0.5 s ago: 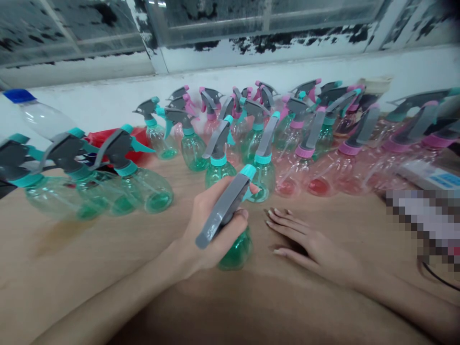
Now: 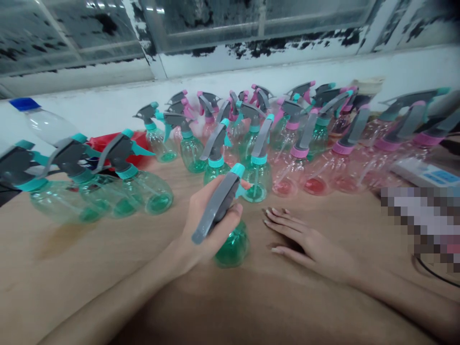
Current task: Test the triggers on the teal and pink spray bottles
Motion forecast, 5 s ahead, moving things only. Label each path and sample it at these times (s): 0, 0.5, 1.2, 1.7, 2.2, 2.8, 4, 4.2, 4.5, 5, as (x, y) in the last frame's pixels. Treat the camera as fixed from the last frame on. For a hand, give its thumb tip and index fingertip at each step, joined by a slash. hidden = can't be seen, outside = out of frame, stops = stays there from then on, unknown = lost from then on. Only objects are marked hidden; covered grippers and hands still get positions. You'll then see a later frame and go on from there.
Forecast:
teal spray bottle with grey trigger head: (226, 222) (231, 223) (184, 224) (180, 188) (179, 181) stops
teal spray bottle with grey trigger head: (216, 168) (216, 168) (216, 168) (217, 176) (215, 178) (224, 197) (249, 244) (249, 241) (251, 229) (250, 225)
left hand: (240, 207)/(247, 196) (255, 221)/(243, 183) (188, 228)/(179, 209) (183, 188)/(175, 176) (183, 180)/(175, 163) (189, 236)/(178, 205) (258, 222)/(267, 214) (262, 222)/(271, 209) (265, 209)/(270, 192) (263, 208)/(273, 199)
right hand: (277, 250)/(263, 221) (276, 250)/(263, 220) (229, 191)/(229, 175) (207, 181)/(222, 154) (204, 182)/(218, 174) (213, 207)/(222, 186) (283, 242)/(275, 215) (283, 240)/(275, 215) (284, 237)/(273, 213) (286, 236)/(274, 213)

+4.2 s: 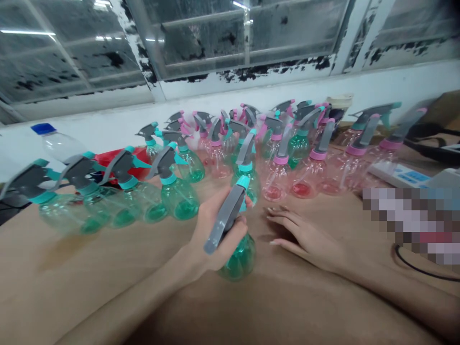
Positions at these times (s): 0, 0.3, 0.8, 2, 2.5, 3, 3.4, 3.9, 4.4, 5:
teal spray bottle with grey trigger head: (234, 238) (236, 227) (236, 225) (233, 225) stops
left hand: (245, 220)/(252, 209) (248, 210)/(253, 195) (247, 209)/(256, 201) (244, 211)/(253, 198) (245, 213)/(253, 198) (246, 214)/(251, 197) (244, 212)/(251, 210) (246, 210)/(251, 196) (245, 210)/(250, 196) (242, 215)/(253, 199)

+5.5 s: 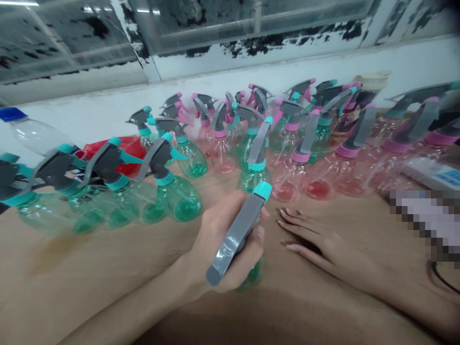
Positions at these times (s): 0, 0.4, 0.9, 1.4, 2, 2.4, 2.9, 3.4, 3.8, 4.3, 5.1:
teal spray bottle with grey trigger head: (242, 246) (242, 245) (243, 244) (241, 245) (243, 247) (242, 253) (222, 225) (214, 185) (212, 180) stops
teal spray bottle with grey trigger head: (256, 172) (256, 172) (256, 172) (256, 172) (256, 172) (256, 172) (256, 172) (256, 172) (256, 172) (254, 175) (274, 222)
left hand: (257, 229)/(268, 221) (258, 228)/(267, 210) (256, 227)/(267, 210) (260, 226)/(269, 219) (274, 233)/(271, 203) (278, 247)/(268, 203) (191, 263)/(187, 221) (173, 278)/(177, 254) (201, 254)/(204, 236) (243, 227)/(243, 217) (264, 228)/(253, 202)

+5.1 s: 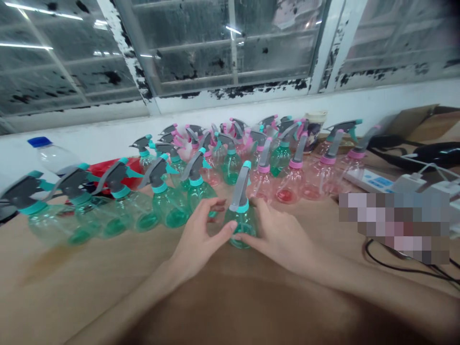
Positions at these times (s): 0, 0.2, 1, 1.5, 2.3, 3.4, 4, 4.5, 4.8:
teal spray bottle with grey trigger head: (240, 215) (239, 231) (231, 223) (227, 217) stops
left hand: (234, 220)/(228, 203) (259, 219)/(246, 191) unknown
right hand: (239, 233)/(250, 212) (233, 262)/(246, 227) (264, 264)/(256, 231) (265, 253)/(254, 227) stops

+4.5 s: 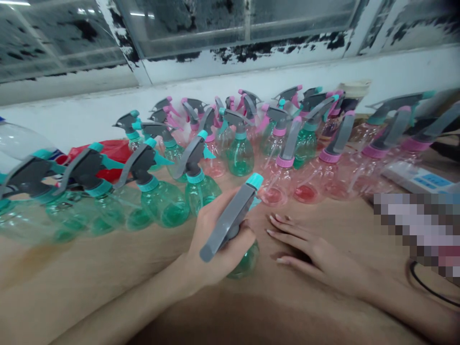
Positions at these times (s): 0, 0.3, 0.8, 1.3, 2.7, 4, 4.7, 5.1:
teal spray bottle with grey trigger head: (237, 236) (238, 236) (236, 236) (237, 239) (235, 237) (241, 246) (242, 194) (238, 182)
left hand: (245, 226)/(254, 214) (247, 224)/(254, 217) (247, 224)/(257, 203) (246, 226)/(252, 225) (248, 225)/(237, 229) (272, 226)/(258, 191) (197, 264)/(195, 247) (207, 255)/(207, 241)
right hand: (281, 260)/(268, 231) (281, 260)/(267, 231) (282, 261)/(268, 231) (281, 260)/(267, 231) (282, 261)/(267, 232) (236, 285)/(241, 226) (237, 211)/(253, 188) (233, 197)/(250, 178)

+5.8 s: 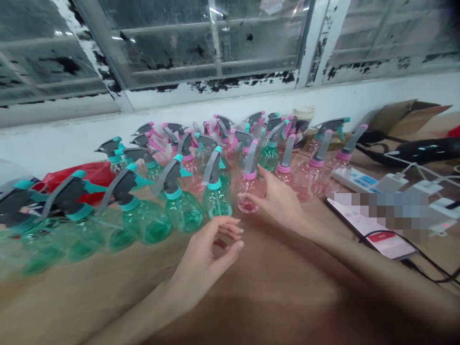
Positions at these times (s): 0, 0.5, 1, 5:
pink spray bottle with grey trigger head: (249, 184) (257, 206) (235, 267) (222, 252)
left hand: (237, 240)/(238, 227) (240, 230)/(236, 218) (247, 242)/(243, 219) (234, 240)/(242, 222)
right hand: (243, 193)/(257, 168) (248, 217)/(259, 195) (214, 314)/(235, 248) (269, 270)/(261, 231)

